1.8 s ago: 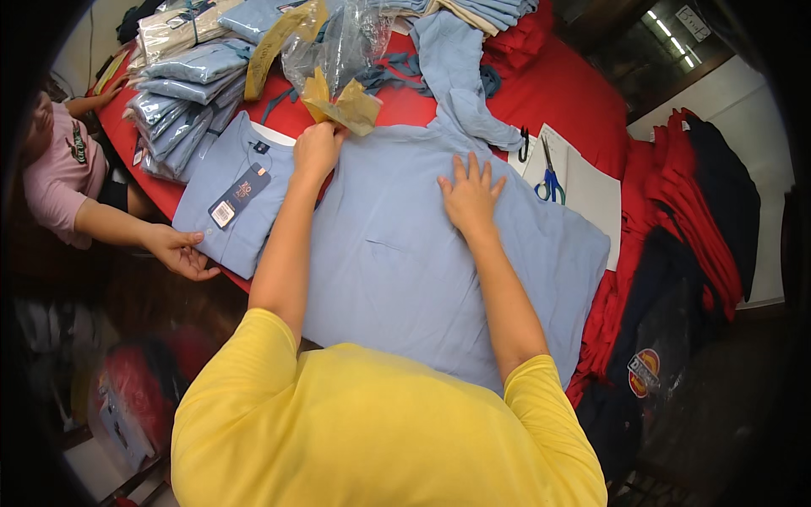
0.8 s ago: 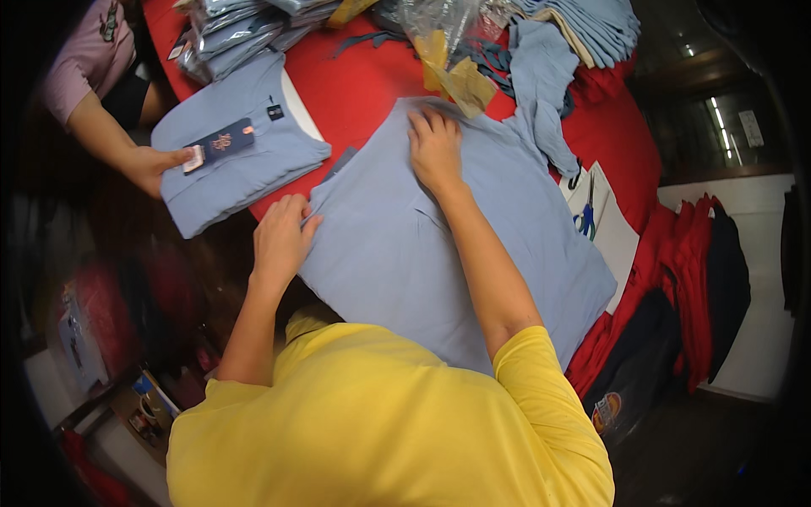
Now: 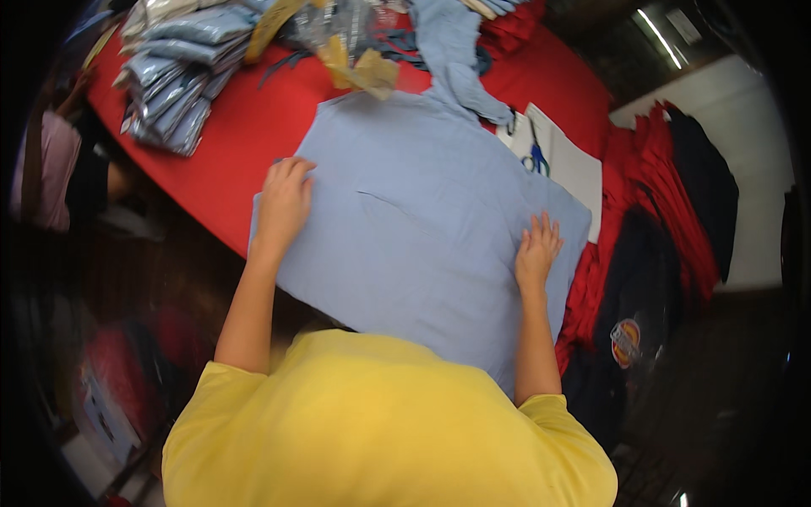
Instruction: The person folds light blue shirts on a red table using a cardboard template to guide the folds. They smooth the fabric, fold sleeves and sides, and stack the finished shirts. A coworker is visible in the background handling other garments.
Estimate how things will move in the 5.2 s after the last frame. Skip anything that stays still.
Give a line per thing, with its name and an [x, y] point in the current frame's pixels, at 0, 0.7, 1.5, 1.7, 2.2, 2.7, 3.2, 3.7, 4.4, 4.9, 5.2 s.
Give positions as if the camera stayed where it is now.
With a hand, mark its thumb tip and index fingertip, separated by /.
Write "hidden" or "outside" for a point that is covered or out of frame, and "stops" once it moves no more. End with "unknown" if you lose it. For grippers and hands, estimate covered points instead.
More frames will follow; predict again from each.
light blue shirt: [424, 228] [455, 262] [433, 243] [436, 228] [440, 215] [440, 215] [450, 239] [444, 222] stops
cardboard sheet: [574, 177] [574, 177] [574, 177] [574, 177] [561, 165] [651, 143] [356, 195] [341, 183] stops
left hand: [307, 180]/[305, 158] [246, 223]/[225, 216] [343, 144]/[340, 121] [337, 131]/[333, 106] [331, 141]/[327, 115] [336, 138]/[332, 110] [253, 198]/[242, 193] [251, 185]/[246, 174] [345, 181]/[334, 147] [346, 190]/[332, 153] [346, 200]/[331, 153]
right hand: [517, 227]/[530, 209] [532, 366]/[542, 368] [523, 283]/[547, 271] [524, 264]/[541, 256] [584, 201]/[596, 206] [657, 176]/[658, 171] [341, 260]/[326, 229] [337, 248]/[316, 222] [372, 190]/[354, 178] [459, 94]/[459, 75] [468, 98]/[473, 90]

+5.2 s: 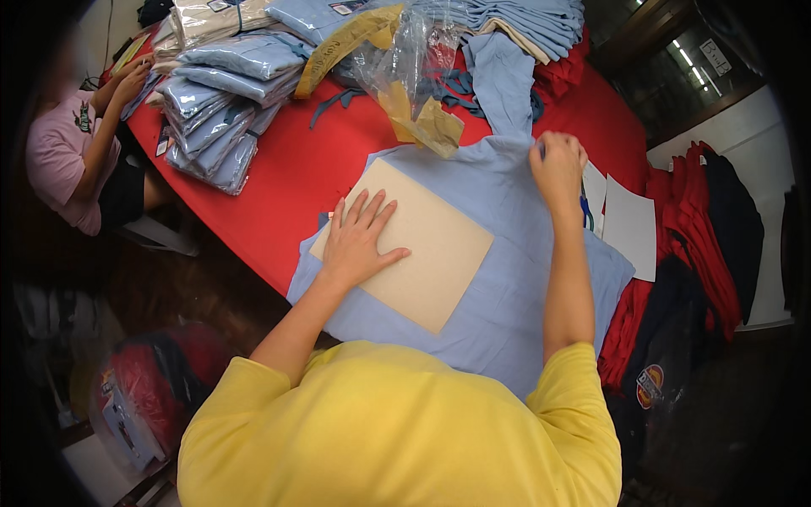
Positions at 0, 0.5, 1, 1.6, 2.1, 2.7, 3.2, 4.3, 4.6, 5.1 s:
light blue shirt: [501, 273] [465, 287] [476, 316] [470, 310] [467, 309] [454, 307] [460, 318] [474, 300] stops
cardboard sheet: [405, 245] [326, 242] [357, 198] [357, 198] [357, 198] [357, 198] [357, 198] hidden hidden hidden
left hand: [406, 252]/[392, 204] [376, 225]/[388, 192] [377, 237]/[394, 213] [367, 252]/[388, 217] [365, 254]/[376, 219] [364, 251]/[375, 230] [379, 263]/[386, 214] [382, 219]/[380, 201] [375, 193]/[373, 182] [371, 186]/[364, 179]
right hand: [529, 156]/[533, 149] [399, 263]/[400, 234] [627, 322]/[631, 317] [593, 345]/[601, 333] [579, 327]/[591, 326] [470, 383]/[455, 368] [419, 408]/[423, 393] [496, 428]/[510, 416] [574, 395]/[574, 390] [561, 337]/[578, 328]

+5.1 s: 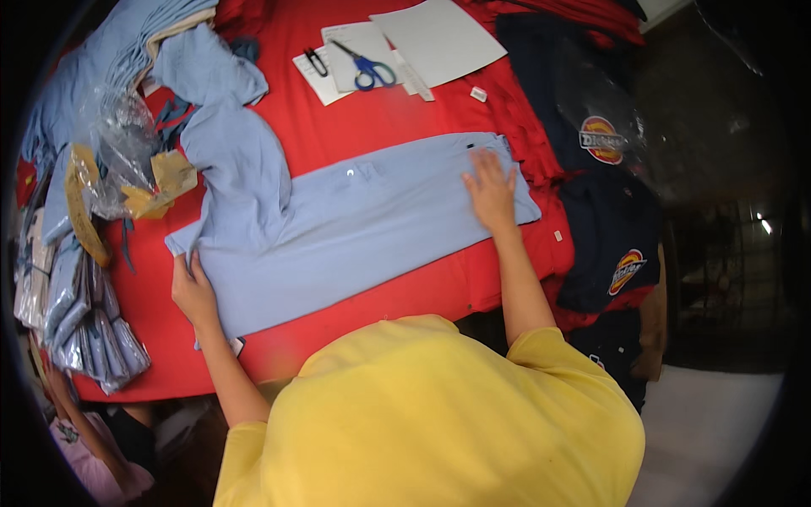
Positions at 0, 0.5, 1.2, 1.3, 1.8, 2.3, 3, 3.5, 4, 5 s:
light blue shirt: [355, 228] [314, 242] [327, 231] [332, 231] [340, 233] [349, 218] [315, 239] [305, 233] [303, 221] [316, 271]
left hand: [196, 253]/[191, 253] [205, 264]/[193, 243] [210, 277]/[215, 264] [212, 281]/[218, 269] [208, 296]/[213, 292] [313, 265]/[314, 243] [367, 244]/[370, 223] [365, 232]/[363, 213] [421, 175]/[428, 167] [341, 196]/[330, 170]
right hand: [469, 181]/[477, 159] [282, 133]/[254, 124] [422, 223]/[406, 217] [429, 234]/[412, 223] [438, 234]/[421, 234] [514, 191]/[530, 183] [422, 209]/[428, 188] [453, 188]/[443, 178] [441, 193]/[444, 192] [415, 241]/[399, 221]

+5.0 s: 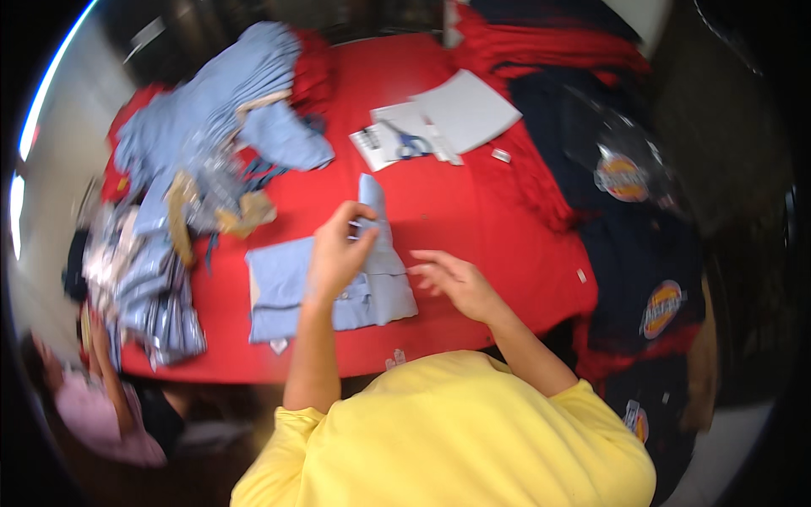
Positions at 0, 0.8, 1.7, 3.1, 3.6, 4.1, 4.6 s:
light blue shirt: [348, 285] [316, 289] [345, 273] [356, 255] [318, 276] [344, 313] [321, 313]
left hand: [370, 231]/[363, 213] [265, 287]/[257, 296] [317, 300]/[298, 277] [316, 298]/[307, 303] [251, 285]/[260, 272] [291, 252]/[294, 256] [266, 254]/[265, 258]
right hand: [427, 269]/[419, 257] [353, 263]/[355, 253] [358, 227]/[364, 191] [407, 297]/[422, 296] [404, 266]/[402, 247] [383, 237]/[384, 237] [345, 237]/[346, 241]

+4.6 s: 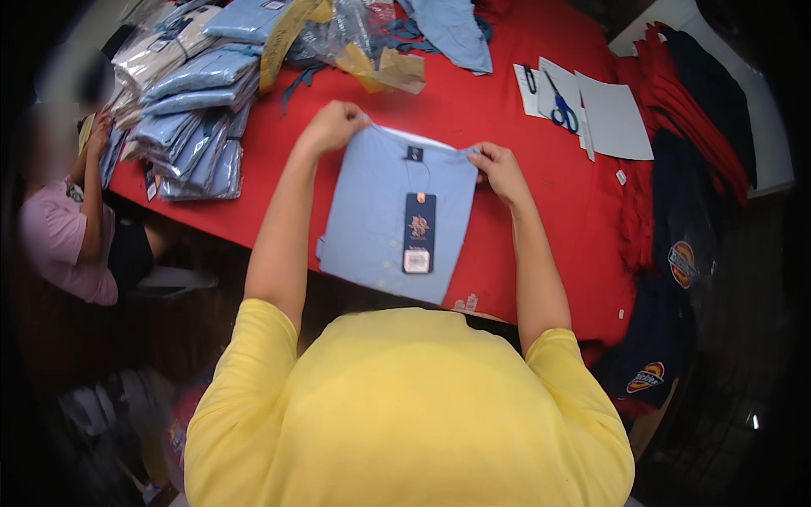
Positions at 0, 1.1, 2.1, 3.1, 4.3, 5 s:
light blue shirt: [399, 213] [377, 191] [302, 194] [295, 157] stops
clear plastic bag with yellow tape: [342, 38] [342, 38] [342, 38] outside [403, 19] [403, 19]
light blue shirt: hidden hidden outside outside [525, 6] [632, 427]
left hand: [370, 120]/[364, 124] [310, 200]/[312, 206] [251, 127]/[250, 114] [342, 65]/[346, 46] [451, 63]/[407, 16] [534, 209]/[552, 141]
right hand: [471, 154]/[468, 159] [443, 137]/[446, 138] [370, 137]/[373, 134] [377, 4]/outside [732, 104]/[734, 91] [764, 357]/[773, 348]

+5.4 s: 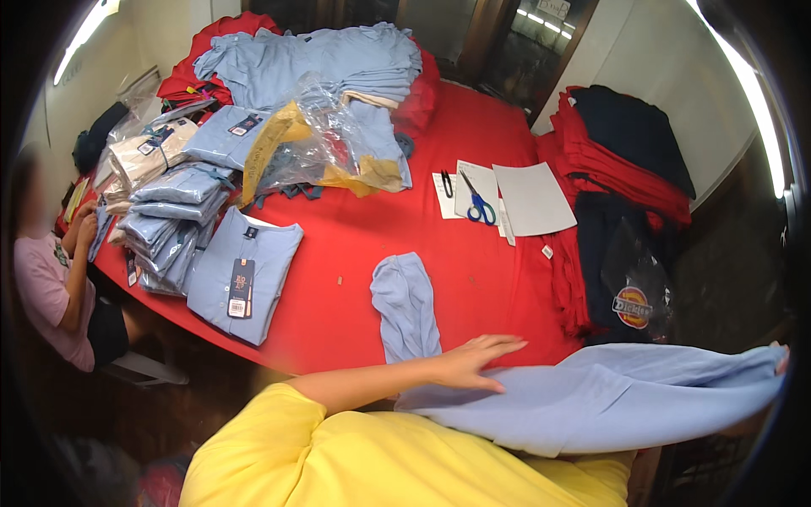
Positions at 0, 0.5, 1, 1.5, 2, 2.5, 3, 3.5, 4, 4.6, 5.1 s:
light blue shirt: [596, 399] [553, 326] [448, 311] [443, 312] [443, 304] stops
black thread snips: [447, 184] [447, 184] [447, 184] [447, 184] [447, 184] [447, 184] [449, 178] [477, 274] [468, 277] [475, 267] [478, 260]
left hand: [500, 390]/[518, 350] [368, 272]/[376, 259] [312, 350]/[318, 337] [401, 320]/[399, 290] [416, 291]/[419, 276] [453, 276]/[449, 267] [457, 275]/[452, 270] [454, 254]/[451, 258] [438, 254]/[437, 257] [432, 272]/[429, 273] [438, 282]/[433, 281]
right hand: [740, 346]/[747, 330] [742, 269]/[739, 261] [561, 374]/[559, 372] [514, 331]/[519, 310] [494, 220]/[489, 215] [464, 195]/[461, 191] [449, 183]/[448, 178] [468, 282]/[473, 270] [459, 284]/[463, 275] [466, 274]/[466, 267] [466, 264]/[467, 261]

